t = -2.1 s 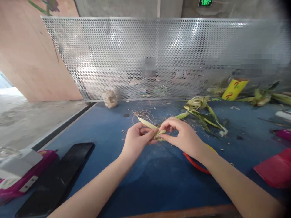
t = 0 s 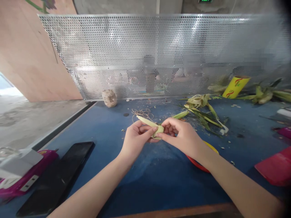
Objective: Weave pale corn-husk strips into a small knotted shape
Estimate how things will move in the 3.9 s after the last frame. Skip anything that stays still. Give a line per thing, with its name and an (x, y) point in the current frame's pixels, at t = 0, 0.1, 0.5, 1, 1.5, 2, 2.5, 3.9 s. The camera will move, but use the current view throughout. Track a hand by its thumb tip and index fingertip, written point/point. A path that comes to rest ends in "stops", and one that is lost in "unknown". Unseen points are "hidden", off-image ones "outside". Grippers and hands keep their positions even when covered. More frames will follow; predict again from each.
left hand: (160, 128)/(155, 126) (160, 128)/(156, 126) (160, 127)/(157, 128) (162, 130)/(155, 124) (159, 126)/(153, 122) (157, 125)/(151, 122) (158, 127)/(153, 124) (166, 135)/(161, 130)
right hand: (158, 135)/(163, 133) (158, 135)/(167, 137) (159, 134)/(170, 139) (164, 131)/(165, 134) (160, 139)/(166, 131) (160, 134)/(167, 139) (159, 130)/(163, 128) (164, 128)/(167, 138)

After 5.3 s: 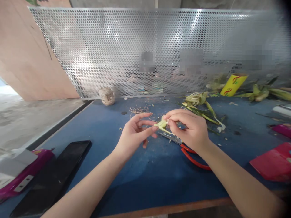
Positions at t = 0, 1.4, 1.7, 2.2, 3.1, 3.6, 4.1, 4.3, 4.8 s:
pale woven corn-husk strips: (162, 125) (167, 130) (163, 134) (166, 139) (175, 127) (177, 122) (167, 136) (165, 123) (162, 125)
left hand: (160, 128)/(152, 115) (172, 142)/(157, 122) (173, 151)/(160, 120) (166, 154)/(177, 137) (170, 138)/(162, 122) (150, 126)/(161, 121) (162, 133)/(161, 121) (151, 130)/(155, 114) (152, 123)/(151, 126)
right hand: (171, 120)/(170, 128) (172, 118)/(172, 125) (163, 126)/(166, 134) (162, 125)/(163, 132) (173, 113)/(174, 124) (177, 109)/(176, 119) (162, 125)/(163, 132) (167, 117)/(165, 122) (167, 118)/(164, 121)

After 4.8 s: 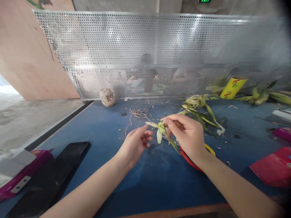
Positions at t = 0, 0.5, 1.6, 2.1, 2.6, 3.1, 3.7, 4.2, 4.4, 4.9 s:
pale woven corn-husk strips: (161, 127) (157, 128) (155, 128) (157, 125) (155, 130) (153, 129) (154, 128) (155, 129) (155, 130) (158, 134)
left hand: (151, 126)/(151, 129) (158, 130)/(148, 114) (150, 133)/(148, 109) (158, 139)/(142, 105) (156, 137)/(146, 109) (157, 136)/(145, 108) (156, 134)/(145, 110) (155, 136)/(149, 113) (155, 134)/(147, 109) (154, 126)/(136, 105)
right hand: (166, 121)/(163, 123) (163, 123)/(157, 121) (156, 133)/(153, 129) (159, 130)/(152, 123) (159, 136)/(161, 136) (162, 131)/(166, 138) (153, 141)/(148, 132) (158, 130)/(158, 130) (157, 131)/(157, 134) (161, 129)/(165, 137)

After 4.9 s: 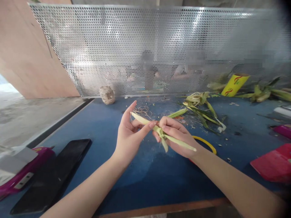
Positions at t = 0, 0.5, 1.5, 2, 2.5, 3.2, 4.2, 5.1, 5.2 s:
pale woven corn-husk strips: (160, 131) (164, 120) (164, 121) (159, 129) (161, 128) (161, 124) (154, 131) (148, 127) (151, 125)
left hand: (155, 123)/(136, 102) (158, 131)/(142, 109) (166, 135)/(156, 113) (163, 134)/(161, 113) (157, 135)/(157, 108) (162, 134)/(135, 101) (154, 122)/(131, 101) (152, 121)/(143, 105) (158, 128)/(144, 103)
right hand: (162, 126)/(167, 134) (167, 118)/(171, 126) (166, 117)/(170, 123) (163, 127)/(167, 130) (155, 133)/(154, 130) (158, 127)/(158, 128) (150, 136)/(151, 139) (150, 135)/(154, 134) (152, 132)/(157, 132)

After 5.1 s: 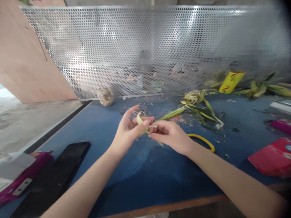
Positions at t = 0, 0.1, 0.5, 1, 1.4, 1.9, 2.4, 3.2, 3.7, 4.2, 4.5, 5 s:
pale woven corn-husk strips: (145, 127) (149, 126) (147, 123) (155, 122) (155, 124) (152, 123) (153, 124) (152, 122) (155, 125) (153, 127) (153, 125) (149, 121)
left hand: (149, 121)/(140, 105) (155, 128)/(141, 104) (156, 128)/(136, 99) (149, 123)/(130, 102) (155, 129)/(143, 107) (155, 128)/(141, 107) (152, 128)/(136, 106) (153, 126)/(138, 109) (152, 127)/(141, 106) (155, 133)/(145, 110) (157, 130)/(145, 109) (152, 127)/(129, 100)
right hand: (148, 135)/(152, 134) (150, 132)/(155, 133) (155, 129)/(157, 130) (160, 122)/(161, 124) (161, 122)/(160, 122) (161, 125)/(160, 125) (154, 127)/(151, 128) (157, 123)/(152, 129) (154, 123)/(156, 133) (153, 125)/(153, 130) (156, 121)/(151, 126) (153, 128)/(153, 127)

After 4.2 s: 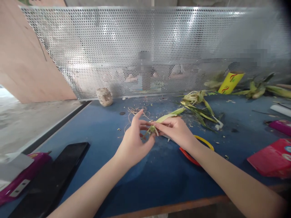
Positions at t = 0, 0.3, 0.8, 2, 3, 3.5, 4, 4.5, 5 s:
pale woven corn-husk strips: (152, 128) (152, 125) (148, 121) (153, 123) (157, 122) (150, 124) (149, 127) (150, 127) (154, 128)
left hand: (154, 134)/(144, 111) (156, 131)/(144, 110) (151, 128)/(128, 101) (150, 126)/(129, 104) (148, 121)/(131, 104) (153, 127)/(134, 109) (155, 130)/(137, 106) (156, 130)/(139, 105) (158, 135)/(140, 105)
right hand: (152, 125)/(152, 131) (156, 122)/(150, 126) (152, 129)/(152, 128) (154, 123)/(150, 126) (157, 120)/(155, 121) (156, 123)/(147, 123) (156, 126)/(164, 137) (159, 126)/(168, 137) (154, 125)/(157, 128)

